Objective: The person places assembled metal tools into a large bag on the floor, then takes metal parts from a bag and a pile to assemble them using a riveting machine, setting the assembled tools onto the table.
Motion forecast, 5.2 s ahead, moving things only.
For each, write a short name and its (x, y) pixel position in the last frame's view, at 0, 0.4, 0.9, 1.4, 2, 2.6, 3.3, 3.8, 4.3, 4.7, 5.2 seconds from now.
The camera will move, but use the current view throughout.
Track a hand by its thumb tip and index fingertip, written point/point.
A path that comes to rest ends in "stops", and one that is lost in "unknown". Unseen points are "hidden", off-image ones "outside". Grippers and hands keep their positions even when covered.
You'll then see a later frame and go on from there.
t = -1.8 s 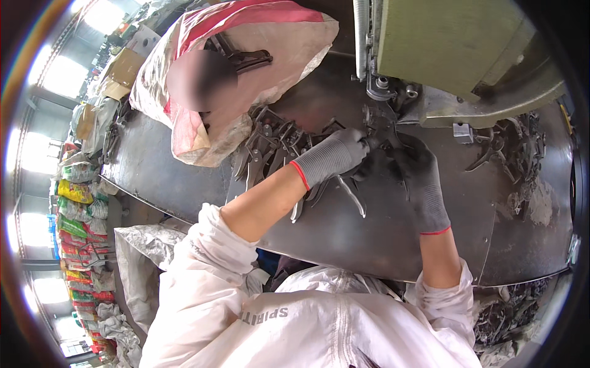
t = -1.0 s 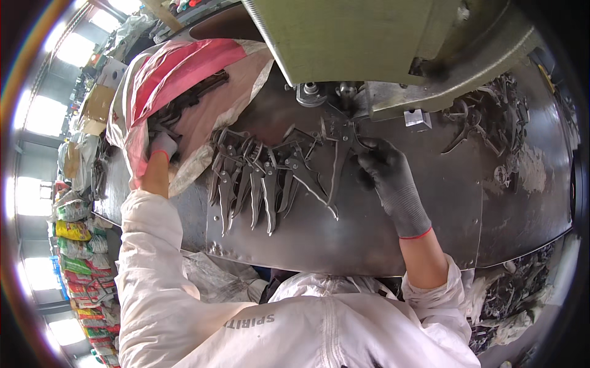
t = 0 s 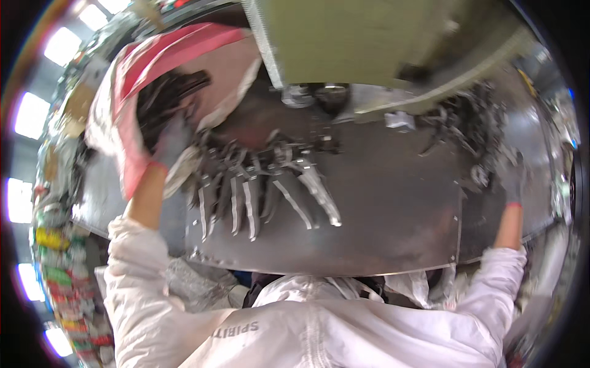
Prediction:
dark metal plier handle: (187, 115) (184, 124) (331, 166) (300, 150) (306, 158) (313, 168) (296, 209) stops
metal plier body with jaw: hidden (480, 154) (401, 138) (336, 145) (338, 149) (336, 158) (288, 208) stops
dark metal plier handle: hidden hidden hidden hidden hidden (186, 130) (308, 154) (299, 149) (308, 145) (307, 148) (307, 153)
metal plier body with jaw: hidden hidden hidden hidden hidden hidden (434, 149) (376, 142) (337, 148) (337, 155) (332, 148)
left hand: (192, 121)/(195, 104) (183, 123)/(174, 119) (318, 187)/(325, 172) (308, 141)/(304, 137) (295, 143)/(288, 140) (190, 136)/(188, 136) (287, 175)/(293, 170) (298, 155)/(299, 153) (304, 156)/(306, 146) (296, 161)/(297, 155) (197, 186)/(207, 175)
right hand: (508, 161)/(514, 151) (484, 149)/(488, 147) (392, 119)/(386, 112) (337, 145)/(334, 129) (339, 150)/(337, 139) (337, 160)/(334, 147) (428, 159)/(450, 140) (377, 144)/(375, 134) (336, 151)/(336, 134) stops

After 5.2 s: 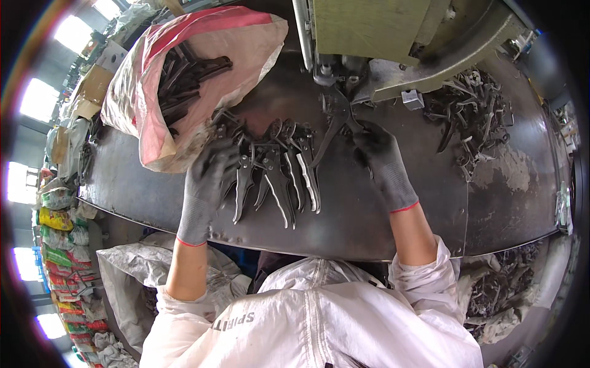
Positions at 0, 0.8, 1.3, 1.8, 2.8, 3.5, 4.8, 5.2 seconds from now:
bunch of assembled locking pliers: (263, 166) (263, 166) (260, 158) (268, 167) (185, 251) hidden hidden hidden
locking pliers with shiny handle: (293, 167) (293, 167) (295, 156) hidden hidden hidden hidden hidden
metal plier body with jaw: (355, 129) (359, 142) stops
left hand: (222, 152)/(231, 144) (211, 159)/(206, 146) (229, 137)/(223, 123) (242, 155)/(245, 141) (202, 272)/(205, 246) (184, 248)/(169, 232) (348, 236)/(366, 225) (252, 107)/(240, 84)
right hand: (358, 138)/(358, 123) (371, 139)/(385, 119) (301, 186)/(316, 158) (286, 175)/(295, 158) (217, 270)/(213, 244) (393, 262)/(390, 243) (354, 307)/(349, 308) (486, 239)/(493, 230)

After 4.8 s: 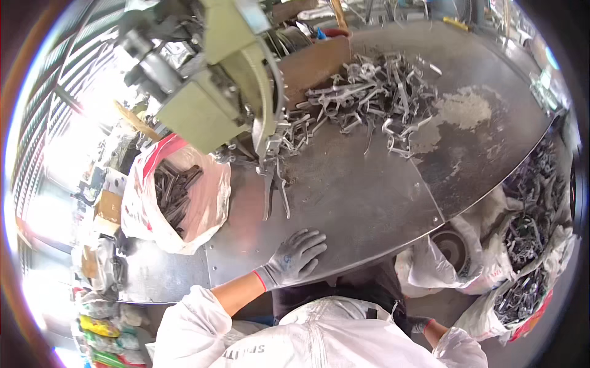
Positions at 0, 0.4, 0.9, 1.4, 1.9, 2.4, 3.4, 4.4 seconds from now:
dark metal plier handle: hidden hidden hidden hidden (206, 191) (211, 195) (234, 225) (242, 219)
metal plier body with jaw: hidden hidden hidden hidden hidden (369, 148) (311, 175) (311, 175)
left hand: (315, 262)/(323, 247) (210, 201)/(197, 189) (159, 202)/(155, 202) (179, 199)/(171, 195) (207, 202)/(197, 192) (212, 199)/(210, 192) (235, 226)/(240, 220) (238, 214)/(249, 212)
right hand: (397, 325)/(394, 328) (462, 190)/(464, 176) (413, 154)/(416, 141) (418, 155)/(420, 142) (410, 147)/(411, 132) (387, 147)/(378, 132) (288, 188)/(284, 178) (284, 189)/(284, 176)

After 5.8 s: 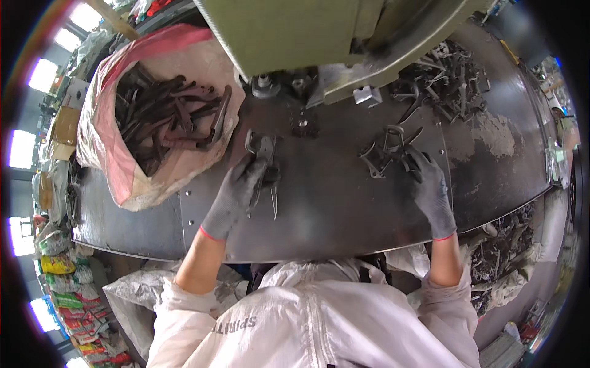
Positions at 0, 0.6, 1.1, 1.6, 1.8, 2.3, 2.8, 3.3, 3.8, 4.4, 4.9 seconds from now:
dark metal plier handle: (260, 161) (284, 134) (280, 130) (283, 137) (288, 122) (289, 139) (281, 142) (300, 156) (264, 189) stops
metal plier body with jaw: (398, 152) (330, 127) (316, 125) (314, 129) (313, 126) (315, 132) (313, 128) (318, 140) (252, 179) stops
metal plier body with jaw: (376, 161) (376, 161) (376, 161) (376, 161) (376, 161) (376, 161) (376, 161) (376, 161) (386, 157) (325, 127) (317, 132)
dark metal plier handle: (220, 115) (220, 115) (220, 115) (220, 115) (220, 115) (220, 115) (224, 105) (248, 146) (247, 144) (291, 130) (288, 147)
left hand: (267, 162)/(274, 151) (289, 128)/(288, 123) (286, 118)/(283, 123) (290, 129)/(293, 129) (290, 129)/(296, 116) (273, 125)/(271, 119) (220, 121)/(213, 118) (247, 150)/(254, 132) (267, 148)/(274, 154) (294, 130)/(289, 126) (214, 126)/(212, 120)
right hand: (409, 172)/(407, 144) (327, 125)/(323, 114) (319, 125)/(317, 118) (315, 128)/(313, 117) (317, 128)/(314, 114) (317, 137)/(315, 123) (318, 134)/(315, 118) (321, 144)/(319, 131) (406, 156)/(392, 142) (324, 128)/(318, 116) (322, 136)/(318, 123)

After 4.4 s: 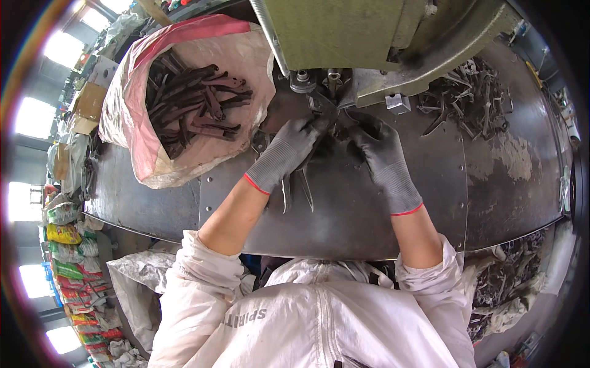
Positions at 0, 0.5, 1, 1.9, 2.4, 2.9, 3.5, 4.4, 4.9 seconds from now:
metal plier body with jaw: (355, 129) (345, 133) (345, 132) (351, 138) (346, 137) (346, 154) (300, 178) stops
dark metal plier handle: (321, 129) (314, 145) (315, 143) (339, 148) (328, 150) (330, 164) (304, 185) stops
dark metal plier handle: hidden hidden (219, 129) (264, 122) (290, 135) (343, 135) (305, 143) (319, 125) (321, 122)
metal plier body with jaw: hidden hidden hidden hidden hidden hidden (450, 133) (363, 128) (354, 126)
left hand: (324, 128)/(319, 125) (244, 116)/(243, 110) (215, 137)/(219, 123) (268, 127)/(259, 122) (290, 141)/(280, 140) (338, 144)/(333, 145) (307, 146)/(309, 148) (318, 138)/(315, 125) (322, 130)/(322, 119)
right hand: (353, 130)/(348, 118) (350, 138)/(347, 125) (348, 140)/(346, 124) (354, 144)/(350, 131) (351, 147)/(346, 132) (348, 143)/(344, 131) (448, 133)/(450, 126) (368, 121)/(365, 115) (350, 130)/(348, 116)

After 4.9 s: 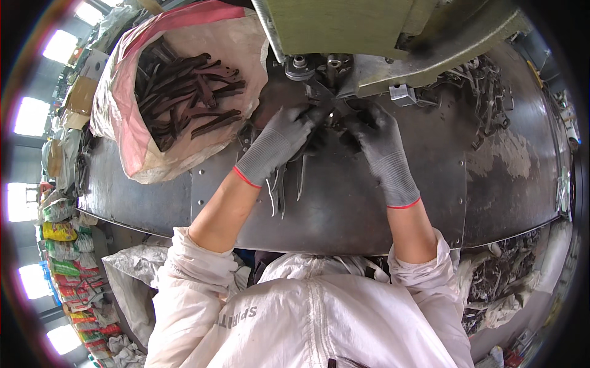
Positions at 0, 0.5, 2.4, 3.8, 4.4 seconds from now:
dark metal plier handle: (318, 112) (318, 112) hidden (308, 173) (308, 173)
metal plier body with jaw: (352, 118) (348, 117) hidden (293, 185) (293, 185)
dark metal plier handle: hidden hidden (351, 154) (311, 133) (318, 130)
left hand: (319, 121)/(319, 109) (317, 116)/(310, 118) (346, 179)/(346, 153) (264, 101)/(258, 99) (213, 116)/(214, 110)
right hand: (348, 121)/(346, 107) (348, 121)/(348, 107) (370, 107)/(365, 95) (342, 127)/(342, 114) (343, 129)/(344, 112)

